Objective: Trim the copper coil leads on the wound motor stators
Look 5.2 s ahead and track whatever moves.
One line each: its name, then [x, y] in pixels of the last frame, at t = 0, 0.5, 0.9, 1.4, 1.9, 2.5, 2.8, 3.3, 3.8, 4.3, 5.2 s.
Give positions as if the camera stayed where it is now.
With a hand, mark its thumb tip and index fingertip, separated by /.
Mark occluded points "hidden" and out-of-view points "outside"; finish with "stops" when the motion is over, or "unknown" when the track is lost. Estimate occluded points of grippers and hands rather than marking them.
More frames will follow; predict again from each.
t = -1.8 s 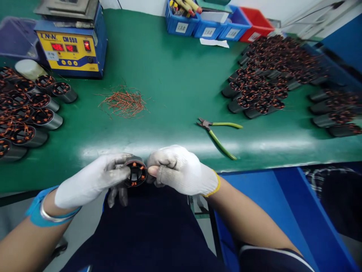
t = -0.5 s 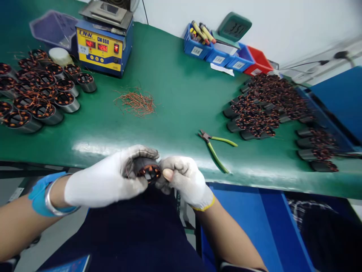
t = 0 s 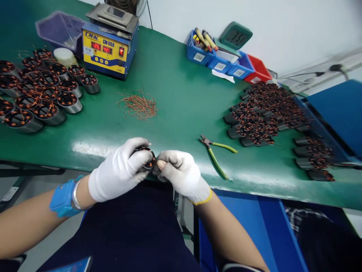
green-handled cutting pliers: [214, 150] [214, 150] [214, 150] [214, 150] [207, 144] [198, 136] [184, 138] [156, 152] [154, 151] [157, 148] [174, 124]
copper-wound motor stator: [145, 159] [133, 151] [131, 154] [128, 141] [125, 135] [126, 135] [127, 134] [126, 133] [126, 134] [121, 142] [160, 129]
left hand: [145, 163]/[151, 155] [137, 157]/[134, 152] [137, 156]/[137, 141] [132, 144]/[132, 140] [132, 132]/[132, 139] [133, 131]/[134, 136] [132, 131]/[135, 134] [132, 132]/[136, 134] [132, 132]/[136, 134] [133, 146]/[123, 131] [152, 139]/[141, 129]
right hand: [157, 162]/[158, 172] [175, 149]/[173, 155] [149, 147]/[145, 150] [211, 164]/[217, 153] unknown

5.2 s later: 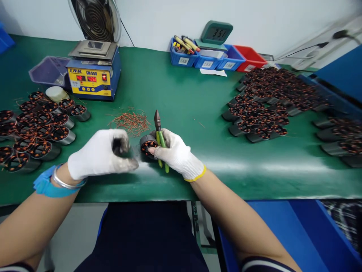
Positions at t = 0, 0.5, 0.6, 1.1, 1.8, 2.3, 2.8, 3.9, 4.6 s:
green-handled cutting pliers: [161, 141] [158, 145] [161, 144] [159, 147] [171, 166] [140, 182] [139, 180] [165, 151] [162, 147]
copper-wound motor stator: [149, 147] [143, 151] [147, 148] [147, 151] [137, 163] stops
left hand: [141, 160]/[129, 152] [121, 133]/[115, 144] [134, 141]/[127, 148] [138, 135]/[129, 143] [145, 160]/[146, 157] [121, 124]/[125, 125] [123, 130]/[124, 132] [143, 150]/[138, 129] [144, 151]/[140, 130]
right hand: [148, 150]/[152, 140] [141, 154]/[151, 145] [144, 148]/[154, 142] [142, 149]/[154, 143] [158, 171]/[159, 157] [147, 181]/[138, 171] [145, 181]/[136, 171] [170, 157]/[166, 148] [164, 148]/[162, 145]

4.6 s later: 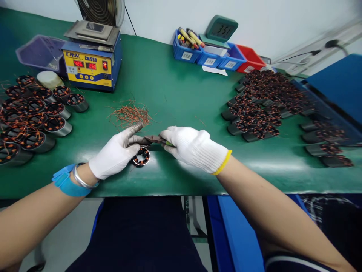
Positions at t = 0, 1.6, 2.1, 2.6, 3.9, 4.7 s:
green-handled cutting pliers: [165, 142] hidden [205, 147] [210, 152] stops
copper-wound motor stator: [141, 156] hidden [237, 135] stops
copper-wound motor stator: [58, 126] [46, 129] [107, 160] [125, 166] [129, 168] [130, 172]
left hand: [147, 146]/[142, 124] [70, 133]/[48, 117] [110, 157]/[108, 156] [139, 172]/[114, 134] [137, 171]/[124, 135] [136, 176]/[139, 160]

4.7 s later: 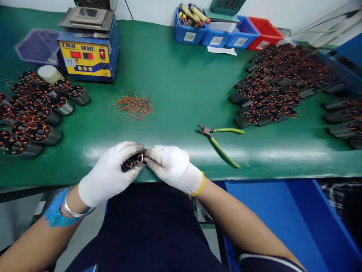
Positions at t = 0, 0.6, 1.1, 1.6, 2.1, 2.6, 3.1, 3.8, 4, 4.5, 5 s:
green-handled cutting pliers: [217, 138] [217, 138] [217, 138] [217, 138] [217, 138] [217, 138] [217, 138] [217, 138] [217, 138] [218, 139] [197, 133]
copper-wound motor stator: [134, 159] [138, 161] [141, 161] [138, 161] [149, 185] [147, 182] [143, 183] [131, 160] [121, 156] [119, 148] [120, 148]
left hand: [140, 163]/[142, 148] [141, 160]/[145, 157] [141, 159]/[145, 159] unknown
right hand: [145, 159]/[142, 156] [164, 159]/[161, 157] [145, 163]/[151, 166] [151, 163]/[151, 168] [162, 174]/[165, 181] [161, 172]/[164, 178] [158, 175]/[162, 182] [157, 149]/[152, 155] [197, 138]/[195, 130] [232, 156]/[228, 131] [198, 144]/[195, 125]

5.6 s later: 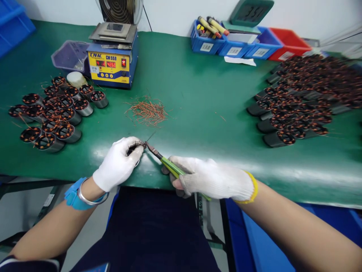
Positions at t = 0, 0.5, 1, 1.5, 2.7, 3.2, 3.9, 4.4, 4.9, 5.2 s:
green-handled cutting pliers: [170, 165] [170, 162] [166, 141] [188, 147] [186, 152] [189, 152] [186, 154] [180, 157] [196, 163] [182, 166]
copper-wound motor stator: [135, 150] [133, 151] [149, 165] [163, 162] [161, 165] [163, 161] [162, 165] [152, 158] [142, 161] [143, 161]
left hand: [143, 147]/[145, 150] [145, 152]/[139, 145] [147, 169]/[155, 154] [147, 183]/[145, 163] [132, 154]/[129, 167] [123, 132]/[124, 142] [149, 149]/[141, 158] [161, 166]/[154, 151] [148, 161]/[148, 131] [152, 152]/[156, 131]
right hand: [173, 186]/[174, 180] [173, 179]/[168, 176] [156, 164]/[162, 156] [166, 168]/[173, 154] [164, 169]/[171, 158] [167, 163]/[174, 155] [163, 165]/[171, 157] [161, 159]/[164, 158] [194, 178]/[184, 159] [190, 181]/[182, 163]

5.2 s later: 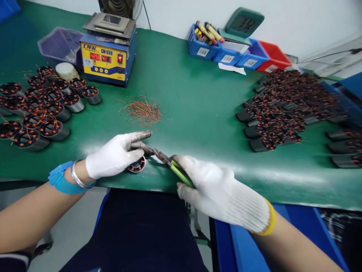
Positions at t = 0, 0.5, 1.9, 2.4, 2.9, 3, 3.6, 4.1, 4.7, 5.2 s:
green-handled cutting pliers: [175, 168] [169, 163] [149, 177] [192, 160] [219, 149] [223, 147] [224, 153] stops
copper-wound motor stator: [136, 162] [136, 162] [136, 162] [213, 157] [277, 153] stops
copper-wound motor stator: [55, 129] [55, 129] [55, 129] [45, 132] [113, 160] [130, 163] [133, 163] [130, 163] stops
left hand: [146, 153]/[151, 132] [147, 154]/[153, 133] [117, 126]/[108, 102] [61, 137]/[41, 127] [116, 161]/[110, 160] [135, 167]/[128, 162] [146, 167]/[128, 127] [140, 171]/[125, 130] [141, 165]/[128, 130] [138, 165]/[126, 129]
right hand: [182, 183]/[175, 164] [175, 176]/[170, 158] [159, 178]/[148, 151] unknown

